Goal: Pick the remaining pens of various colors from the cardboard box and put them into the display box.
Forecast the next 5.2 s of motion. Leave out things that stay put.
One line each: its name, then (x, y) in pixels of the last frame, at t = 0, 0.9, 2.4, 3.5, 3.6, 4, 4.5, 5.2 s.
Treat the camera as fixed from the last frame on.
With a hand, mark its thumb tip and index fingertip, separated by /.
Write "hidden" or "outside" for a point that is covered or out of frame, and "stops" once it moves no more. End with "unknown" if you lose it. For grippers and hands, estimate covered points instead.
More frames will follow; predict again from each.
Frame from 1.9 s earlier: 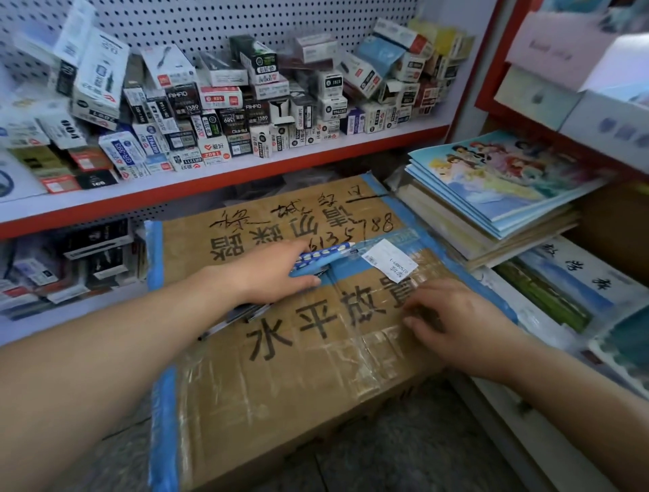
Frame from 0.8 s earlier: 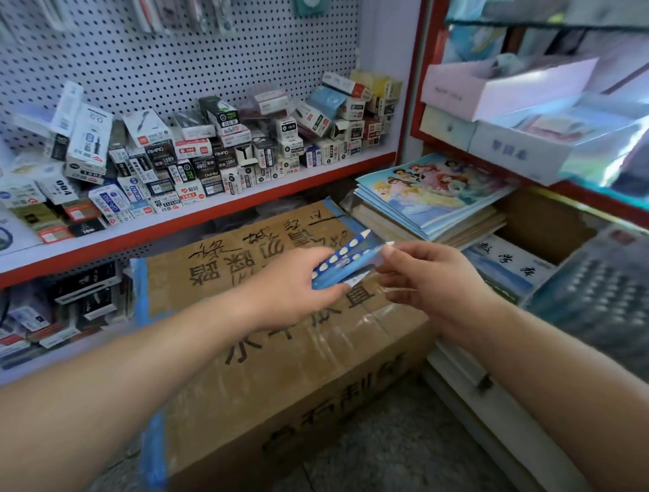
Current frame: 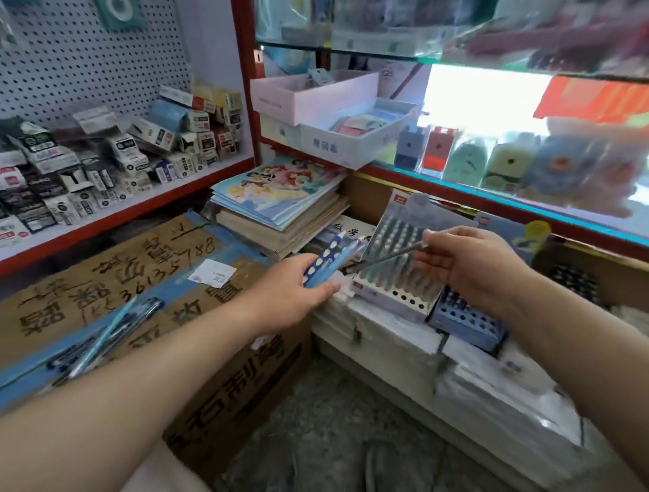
black gel pen: (383, 259) (582, 274) (581, 319) hidden hidden hidden hidden hidden
light blue pen: (333, 264) (471, 277) (496, 302) (496, 317) (493, 312) (491, 260) (444, 258) (409, 270)
pale pink pen: hidden hidden hidden hidden hidden (444, 279) (371, 271) (372, 267)
navy dotted pen with orange cap: (322, 262) (471, 271) (497, 293) (506, 300) (502, 297) (443, 271) (368, 266) (369, 262)
navy dotted pen with orange cap: (324, 255) (475, 264) (502, 287) (510, 295) (501, 291) (433, 268) (362, 264) (364, 262)
left hand: (344, 277)/(336, 272) (489, 288)/(481, 283) (514, 312)/(504, 307) (524, 323)/(518, 317) (515, 316)/(509, 313) (453, 294)/(443, 288) (374, 288)/(367, 280) (375, 283)/(369, 276)
right hand: (421, 235)/(424, 239) (579, 292)/(566, 290) (577, 302)/(579, 310) (525, 315)/(520, 301) (521, 310)/(517, 299) (505, 284)/(507, 273) (430, 259)/(427, 261) (406, 273)/(411, 272)

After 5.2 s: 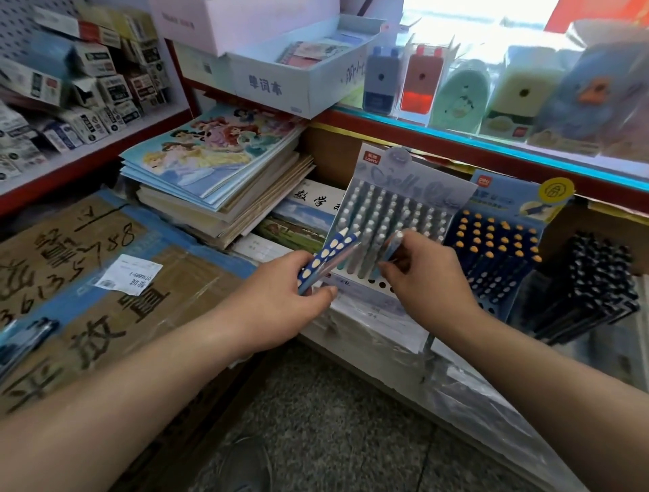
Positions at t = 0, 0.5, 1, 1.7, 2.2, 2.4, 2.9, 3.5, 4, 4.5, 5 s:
pale pink pen: (335, 261) (334, 261) (337, 262) (352, 255) (420, 284) (441, 270) (458, 231) (411, 251) (404, 259) (401, 261) (395, 268)
navy dotted pen with orange cap: (330, 254) (329, 254) (332, 254) (347, 246) (424, 261) (418, 250) (385, 242) (370, 243) stops
navy dotted pen with orange cap: (322, 255) (323, 254) (325, 255) (338, 246) (409, 261) (393, 252) (361, 246) (351, 247) (351, 250) stops
light blue pen: hidden hidden hidden hidden (394, 289) (383, 276) (351, 273) (340, 272) (341, 274) stops
left hand: (340, 284)/(332, 273) (340, 284)/(332, 276) (341, 284)/(334, 275) (353, 278)/(346, 274) (424, 303)/(425, 290) (414, 295)/(407, 280) (382, 281)/(377, 268) (369, 282)/(360, 273) stops
right hand: (383, 260)/(390, 259) (377, 252)/(382, 251) (385, 247)/(385, 231) (392, 247)/(400, 232) (438, 277)/(433, 267) (473, 277)/(479, 271) (440, 257)/(448, 216) (405, 250)/(417, 263) (399, 253)/(410, 263) (396, 254)/(420, 263) (399, 244)/(407, 246)

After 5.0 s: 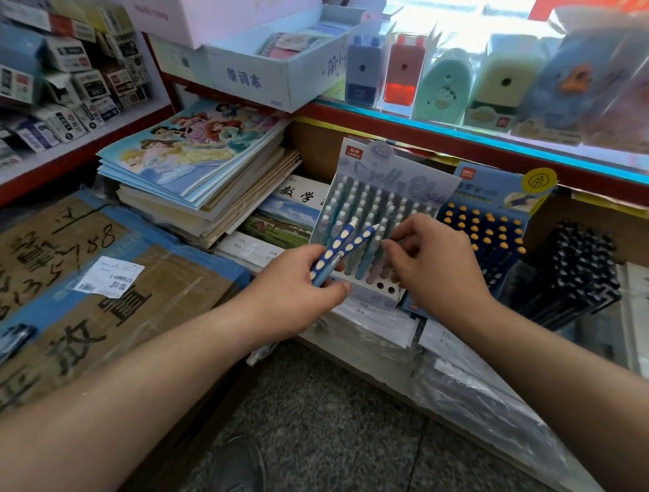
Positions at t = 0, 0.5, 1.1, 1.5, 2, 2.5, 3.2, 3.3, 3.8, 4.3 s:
navy dotted pen with orange cap: (355, 242) (360, 241) (461, 284) (534, 230) (519, 236) (486, 255) (486, 262) (485, 265) (479, 274) (479, 273)
navy dotted pen with orange cap: (333, 249) (337, 246) (411, 266) (428, 270) stops
light blue pen: (323, 274) (327, 272) (396, 290) hidden hidden hidden hidden hidden hidden hidden
left hand: (352, 281)/(344, 270) (355, 281)/(346, 270) (434, 304)/(431, 280) (446, 299)/(441, 283) (449, 293)/(444, 279) (439, 295)/(435, 281) stops
right hand: (382, 238)/(390, 240) (390, 244)/(394, 240) (483, 294)/(480, 284) (515, 269)/(536, 195) (505, 241)/(515, 217) (491, 241)/(484, 222) (489, 246)/(488, 227) (486, 249)/(488, 228) (472, 248)/(488, 245) (477, 250)/(486, 230)

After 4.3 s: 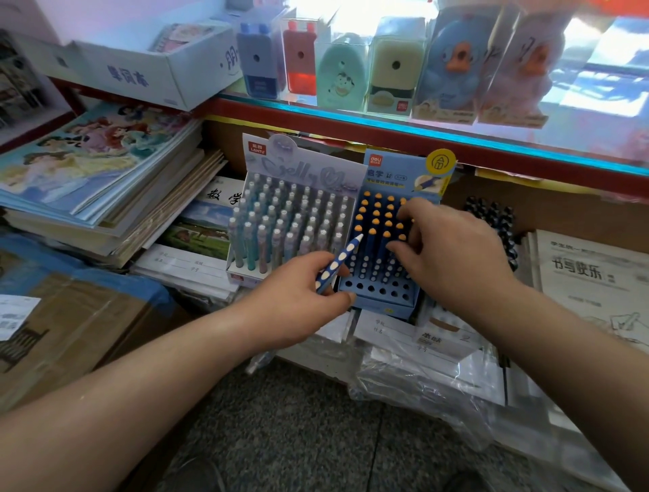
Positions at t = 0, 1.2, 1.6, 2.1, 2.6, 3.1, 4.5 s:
navy dotted pen with orange cap: (339, 262) (453, 203) (427, 232) (415, 246) (416, 249) (411, 253) hidden
left hand: (354, 290)/(350, 279) (360, 283)/(365, 278) (345, 288)/(358, 282) (351, 289)/(364, 279) (351, 289)/(365, 282) (352, 290)/(364, 282) (318, 297)/(316, 290)
right hand: (387, 238)/(395, 216) (436, 199)/(428, 201) (422, 213)/(419, 210) (412, 234)/(412, 225) (416, 236)/(414, 220) (414, 231)/(404, 215) (359, 289)/(357, 278)

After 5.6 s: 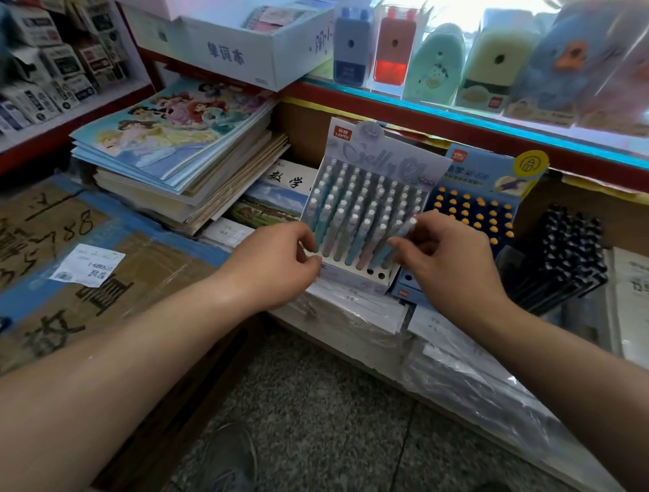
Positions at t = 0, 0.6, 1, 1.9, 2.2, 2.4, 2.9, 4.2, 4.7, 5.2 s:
light blue pen: (392, 243) (380, 256) hidden hidden hidden hidden hidden hidden hidden hidden
mint green pen: hidden hidden outside outside outside outside outside (446, 213) (443, 232) (407, 257)
bunch of black pens: hidden outside outside outside outside outside outside (328, 313) (342, 285) (337, 290)
left hand: (324, 253)/(318, 244) (313, 256)/(304, 250) (214, 276)/(202, 265) outside outside outside outside (312, 335)/(310, 344) (330, 294)/(334, 296) (321, 300)/(321, 304)
right hand: (391, 237)/(403, 245) (374, 245)/(392, 264) (271, 312)/(282, 292) (59, 435)/(62, 422) (85, 418)/(84, 407) (91, 421)/(90, 411) (101, 414)/(105, 401) (447, 273)/(448, 269) (411, 240)/(410, 247) (389, 253)/(405, 267)

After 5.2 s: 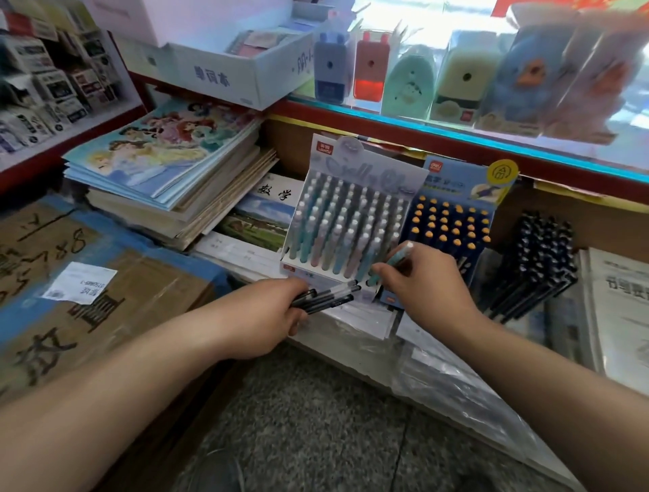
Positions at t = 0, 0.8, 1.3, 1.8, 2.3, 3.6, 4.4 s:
black gel pen: hidden hidden (406, 310) (471, 320) (479, 320) (579, 295) (563, 310)
bunch of black pens: (324, 298) (327, 299) (374, 308) (445, 319) (451, 323) (458, 305) (472, 309)
left hand: (309, 308)/(308, 312) (312, 310)/(312, 313) (378, 318)/(385, 323) (450, 333)/(453, 343) (454, 339)/(456, 345) (443, 315)/(447, 327) (462, 321)/(471, 329)
right hand: (373, 260)/(389, 273) (385, 239)/(395, 248) (397, 324)/(391, 303) (472, 337)/(476, 316) (494, 332)/(498, 320) (569, 280)/(571, 283) (555, 289)/(573, 300)

